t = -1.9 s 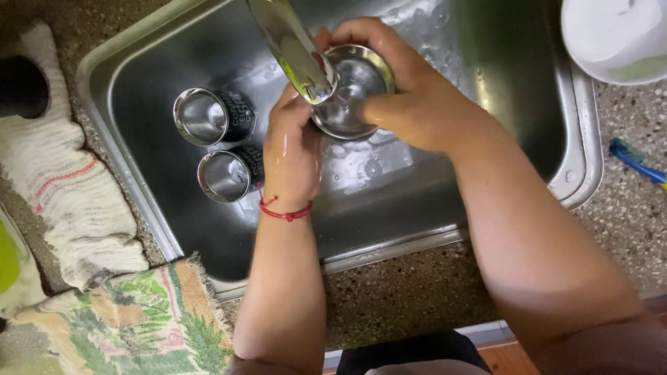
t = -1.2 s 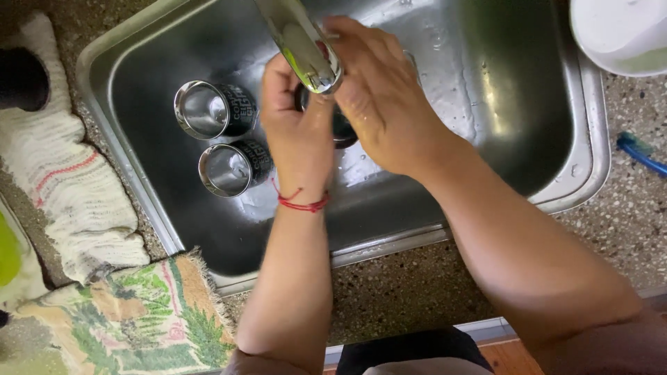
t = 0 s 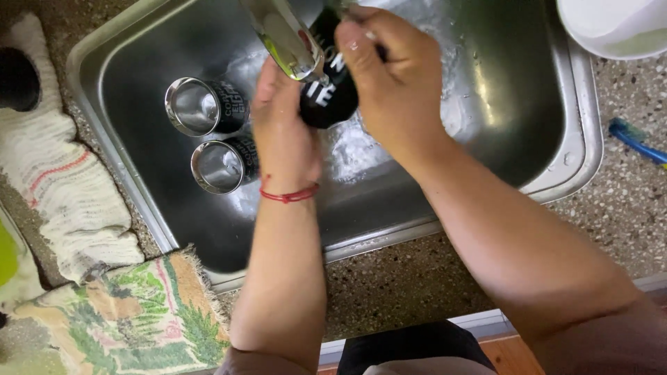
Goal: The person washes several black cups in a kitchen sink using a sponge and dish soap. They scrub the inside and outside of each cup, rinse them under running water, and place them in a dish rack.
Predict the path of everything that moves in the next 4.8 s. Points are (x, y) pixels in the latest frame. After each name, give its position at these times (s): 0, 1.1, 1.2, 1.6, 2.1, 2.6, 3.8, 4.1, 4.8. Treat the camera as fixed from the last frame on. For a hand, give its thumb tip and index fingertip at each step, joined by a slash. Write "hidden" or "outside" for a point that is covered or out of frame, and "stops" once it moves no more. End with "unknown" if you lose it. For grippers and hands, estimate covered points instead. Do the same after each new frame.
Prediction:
black cup with steel rim: (333, 73) (340, 105) (346, 124) (340, 151) (283, 198) (189, 299) (11, 122) (11, 120) outside
left hand: (312, 65)/(302, 40) (317, 77)/(321, 37) (316, 70)/(322, 38) (302, 92)/(326, 103) (321, 200)/(241, 165) (249, 233)/(157, 193) (14, 103)/outside outside (6, 56)/outside
right hand: (350, 26)/(358, 55) (315, 92)/(359, 106) (319, 91)/(351, 110) (318, 94)/(326, 111) (286, 113)/(283, 122) (282, 142)/(300, 153) (315, 146)/(315, 130) (318, 144)/(315, 128) (312, 148)/(310, 132)

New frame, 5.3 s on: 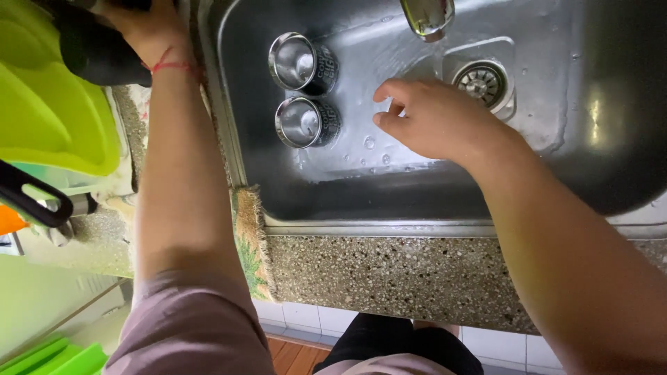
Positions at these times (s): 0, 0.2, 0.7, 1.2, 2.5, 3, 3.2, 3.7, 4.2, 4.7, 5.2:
black cup with steel rim: (130, 4) outside stops
black cup with steel rim: (302, 64) (302, 64) (302, 64) (302, 64) (436, 55) (433, 55) (432, 53) (421, 58) (424, 44) (439, 46) (392, 73)
black cup with steel rim: (100, 50) (110, 48) (118, 59) (107, 48) (135, 57) stops
left hand: outside (146, 47)/(98, 4) (120, 71)/(89, 32) (119, 45)/(76, 58) (397, 30)/(409, 27) (392, 29)/(417, 10) (377, 29)/(414, 21) (378, 26)/(409, 15) (450, 86)/(422, 24) (389, 64)/(411, 57) (416, 51)/(392, 53)
right hand: (380, 114)/(378, 102) (379, 111)/(377, 97) (384, 112)/(381, 100) (394, 91)/(395, 80) outside/(432, 43) outside/(429, 29) (446, 8)/(432, 18) (435, 36)/(422, 20) (414, 43)/(420, 21) (430, 108)/(434, 6) (387, 124)/(399, 31)

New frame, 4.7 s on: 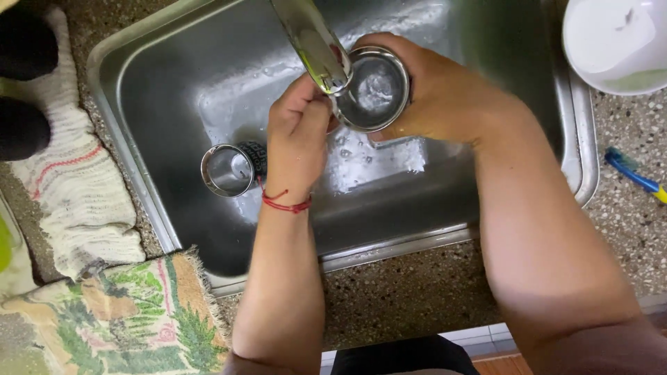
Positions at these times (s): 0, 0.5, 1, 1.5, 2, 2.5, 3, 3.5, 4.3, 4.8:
black cup with steel rim: (370, 89) (331, 116) (337, 116) (352, 64) (359, 71) (360, 91) (346, 90) (352, 101) (283, 219) (26, 202)
left hand: (324, 105)/(343, 96) (347, 90)/(324, 94) (308, 79)/(311, 49) (361, 93)/(341, 57) (344, 105)/(324, 38) (371, 116)/(343, 45) (359, 114)/(342, 53) (372, 142)/(343, 71) (240, 207)/(280, 201) (75, 195)/outside
right hand: (372, 142)/(354, 48) (333, 161)/(326, 72) (348, 56)/(348, 80) (397, 33)/(346, 52) (388, 28)/(364, 32) (385, 30)/(347, 35) (366, 67)/(353, 40) (371, 87)/(371, 92) (386, 58)/(374, 65) (379, 73)/(358, 70)

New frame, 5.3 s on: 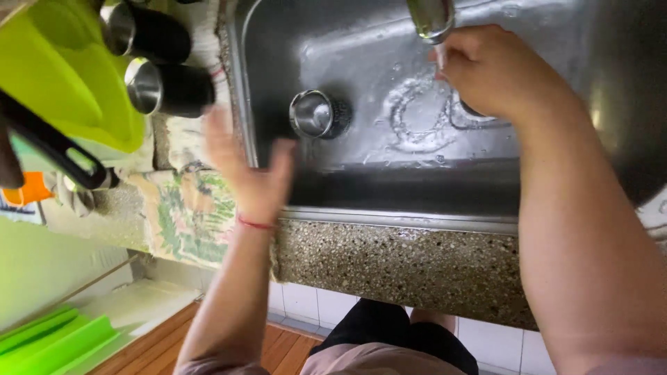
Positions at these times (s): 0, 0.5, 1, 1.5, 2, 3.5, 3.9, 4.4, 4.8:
black cup with steel rim: (319, 115) (427, 83) (441, 36) (443, 41) (447, 68) (448, 77) (464, 20) (465, 32) (463, 28)
left hand: (286, 135)/(225, 106) (396, 104)/(405, 29) (415, 45)/(445, 30) (468, 69)/(455, 14) (434, 44)/(455, 15) (443, 38)/(404, 72) (404, 35)/(432, 25) (403, 40)/(421, 45) (413, 24)/(434, 33)
right hand: (448, 53)/(438, 72) (470, 24)/(459, 54) outside/(449, 3) (495, 28)/(495, 49) (483, 35)/(450, 23) (445, 28)/(440, 50) outside (447, 60)/outside (470, 9)/outside

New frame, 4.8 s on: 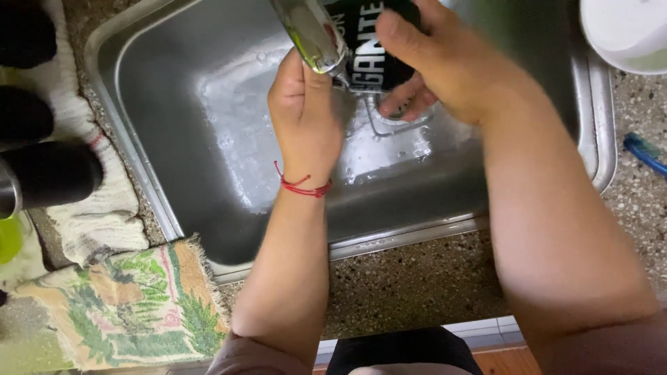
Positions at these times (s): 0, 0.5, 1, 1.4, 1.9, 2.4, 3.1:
black cup with steel rim: (370, 47) (382, 55) (378, 71) (379, 69) (359, 73) (377, 71) (341, 86)
left hand: (317, 54)/(341, 57) (328, 60)/(348, 73) (353, 69)/(344, 69) (351, 93)/(340, 35) (337, 107)/(323, 54) (338, 66)/(345, 41) (359, 74)/(344, 49)
right hand: (373, 30)/(370, 4) (383, 76)/(370, 31) (384, 110)/(363, 44) (383, 113)/(360, 44) (378, 32)/(365, 34) (397, 41)/(390, 28) (349, 125)/(332, 41)

